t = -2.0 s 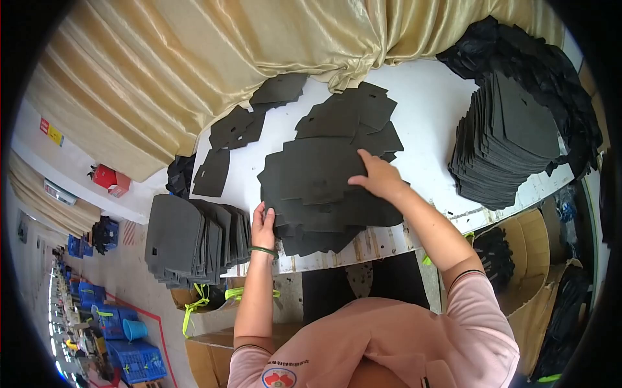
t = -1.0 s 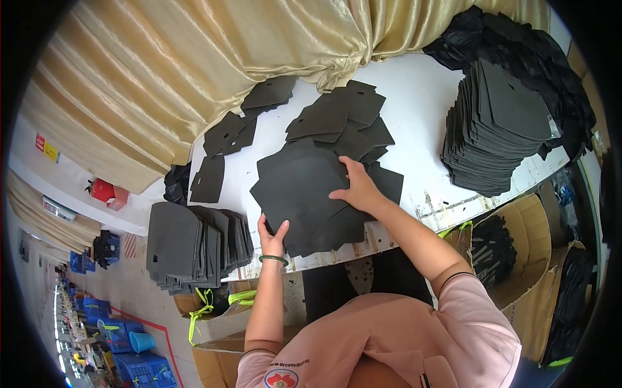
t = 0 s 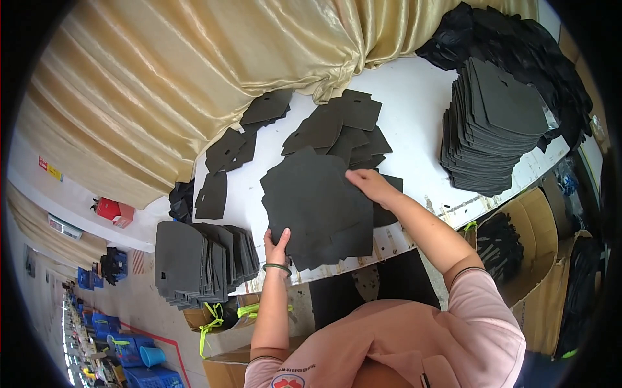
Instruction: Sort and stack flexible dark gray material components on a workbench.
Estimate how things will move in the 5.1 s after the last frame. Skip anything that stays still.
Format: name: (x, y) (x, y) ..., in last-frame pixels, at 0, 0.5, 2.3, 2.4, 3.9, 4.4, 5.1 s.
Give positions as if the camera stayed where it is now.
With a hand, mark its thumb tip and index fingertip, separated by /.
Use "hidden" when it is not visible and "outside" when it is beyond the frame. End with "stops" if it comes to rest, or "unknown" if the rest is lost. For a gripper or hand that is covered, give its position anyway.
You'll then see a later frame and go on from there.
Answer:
thick bunch of dark gray foam sheets: (317, 209) (311, 189) (322, 192) (321, 192) (335, 217) (339, 214) (344, 216)
left hand: (287, 230)/(273, 229) (284, 204)/(280, 206) (307, 243)/(276, 201) (306, 242)/(275, 201) (320, 255)/(294, 227) (331, 261)/(309, 239) (332, 259)/(303, 233)
right hand: (347, 174)/(348, 179) (333, 175)/(342, 159) (364, 218)/(362, 173) (364, 218)/(361, 172) (390, 203)/(383, 188) (398, 189)/(381, 172) (411, 196)/(390, 182)

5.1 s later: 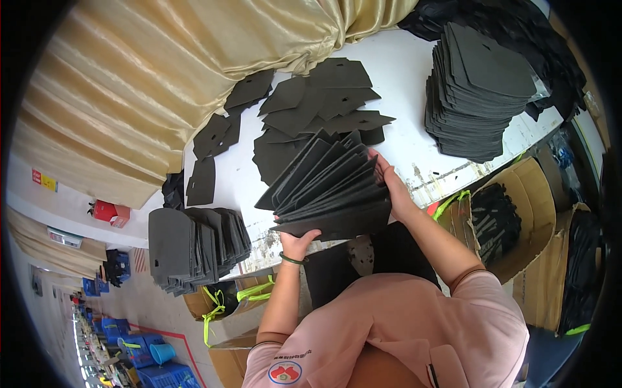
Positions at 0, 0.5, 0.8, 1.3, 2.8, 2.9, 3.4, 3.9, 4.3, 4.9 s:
thick bunch of dark gray foam sheets: (328, 187) (322, 180) (319, 181) (328, 183) (330, 171) (332, 169) (333, 170) (335, 182) (329, 170) (330, 164)
dark gray foam sheet: hidden hidden hidden hidden hidden hidden (356, 136) (342, 104) (415, 146) (375, 164)
left hand: (321, 233)/(291, 209) (316, 225)/(290, 208) (317, 226)/(292, 207) (322, 225)/(292, 203) (321, 220)/(304, 201) (322, 220)/(304, 201) (323, 217)/(301, 198) (324, 216)/(298, 196) stops
right hand: (395, 162)/(374, 150) (376, 164)/(371, 147) (364, 201)/(370, 167) (369, 132)/(365, 126) (376, 135)/(377, 122) (384, 140)/(384, 133) (375, 137)/(375, 128) (412, 76)/(411, 71) (456, 90)/(448, 84) (454, 127)/(438, 98)

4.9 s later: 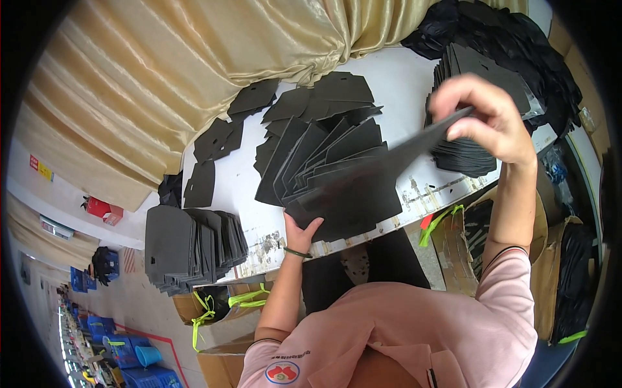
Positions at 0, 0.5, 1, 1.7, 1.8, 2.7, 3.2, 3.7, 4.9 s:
thick bunch of dark gray foam sheets: (328, 175) (334, 172) (333, 180) (336, 184) (334, 184) (337, 204) (333, 180) (334, 178) (335, 183)
dark gray foam sheet: (379, 170) (358, 195) hidden hidden hidden hidden hidden hidden hidden
dark gray foam sheet: hidden hidden hidden (345, 146) (340, 157) (333, 97) (342, 214) hidden hidden
right hand: (450, 138)/(437, 112) (318, 223)/(313, 220) (340, 147)/(333, 141) (345, 119)/(343, 118) (339, 132)/(336, 130) (424, 84)/(418, 72) (387, 206)/(392, 203) (377, 132)/(377, 113) (400, 186)/(403, 174)

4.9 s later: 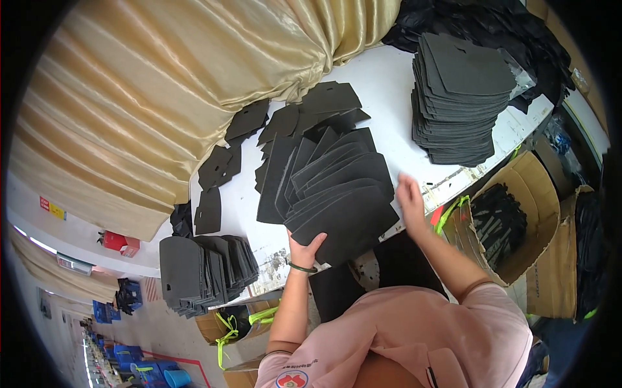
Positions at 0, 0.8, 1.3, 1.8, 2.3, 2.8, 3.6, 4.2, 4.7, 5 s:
thick bunch of dark gray foam sheets: (332, 194) (338, 196) (319, 172) (337, 194) (333, 198) (313, 184) (335, 195) (337, 208) (346, 203) (357, 203)
left hand: (326, 236)/(306, 218) (330, 241)/(313, 221) (323, 227)/(304, 210) (331, 234)/(306, 215) (328, 237)/(305, 215) (308, 225)/(292, 209) (326, 236)/(300, 212) (329, 252)/(309, 225) (335, 245)/(316, 218) (332, 246)/(317, 217)
right hand: (398, 187)/(400, 175) (349, 154)/(349, 146) (370, 261)/(360, 260) (350, 263)/(346, 262) (339, 143)/(333, 140) (404, 172)/(409, 162) (356, 212)/(334, 160) (365, 235)/(344, 205) (372, 216)/(346, 187) (386, 204)/(364, 176)

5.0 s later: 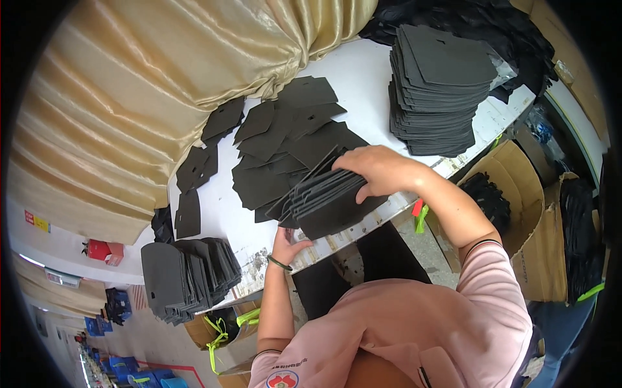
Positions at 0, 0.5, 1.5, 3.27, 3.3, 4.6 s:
thick bunch of dark gray foam sheets: (335, 199) (438, 181) (417, 133) (404, 145) stops
thin bunch of dark gray foam sheets: (296, 189) (305, 182) (305, 201) (299, 211) (298, 211) (269, 207)
left hand: (313, 244)/(296, 215) (304, 216)/(299, 206) (290, 234)/(284, 222) (271, 243)/(274, 231) (266, 244)/(268, 232) (235, 241)/(238, 226)
right hand: (365, 199)/(342, 171) (465, 207)/(456, 189) (430, 163)/(422, 140) (348, 195)/(348, 184) (352, 191)/(351, 182) (353, 207)/(347, 198)

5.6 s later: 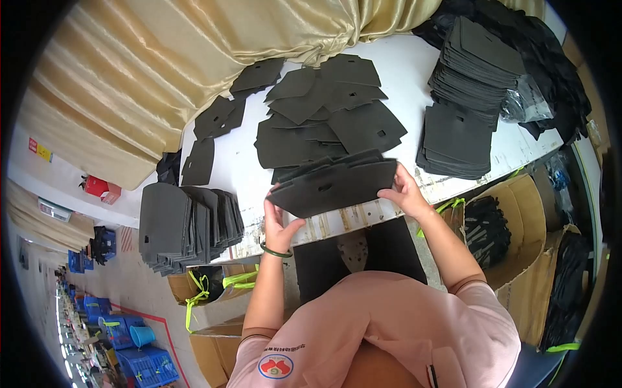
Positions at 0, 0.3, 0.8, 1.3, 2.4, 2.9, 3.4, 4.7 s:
thin bunch of dark gray foam sheets: (333, 185) (343, 193) (451, 121) (455, 140) stops
small pile of dark gray foam sheets: (198, 162) (198, 162) (198, 162) (198, 162) (196, 169) (195, 121) (204, 125) (170, 101)
small pile of dark gray foam sheets: (220, 117) (220, 117) (220, 117) (220, 117) (220, 117) (220, 117) (221, 126) (200, 97)
left hand: (308, 222)/(278, 186) (321, 220)/(300, 198) (289, 198)/(282, 192) (276, 175)/(284, 180) (209, 167)/(201, 169) (199, 130)/(192, 128) (190, 136)/(191, 146) (173, 120)/(178, 118)
right hand: (379, 196)/(380, 164) (374, 203)/(381, 172) (485, 133)/(492, 124) (369, 166)/(364, 136) (377, 167)/(367, 148) stops

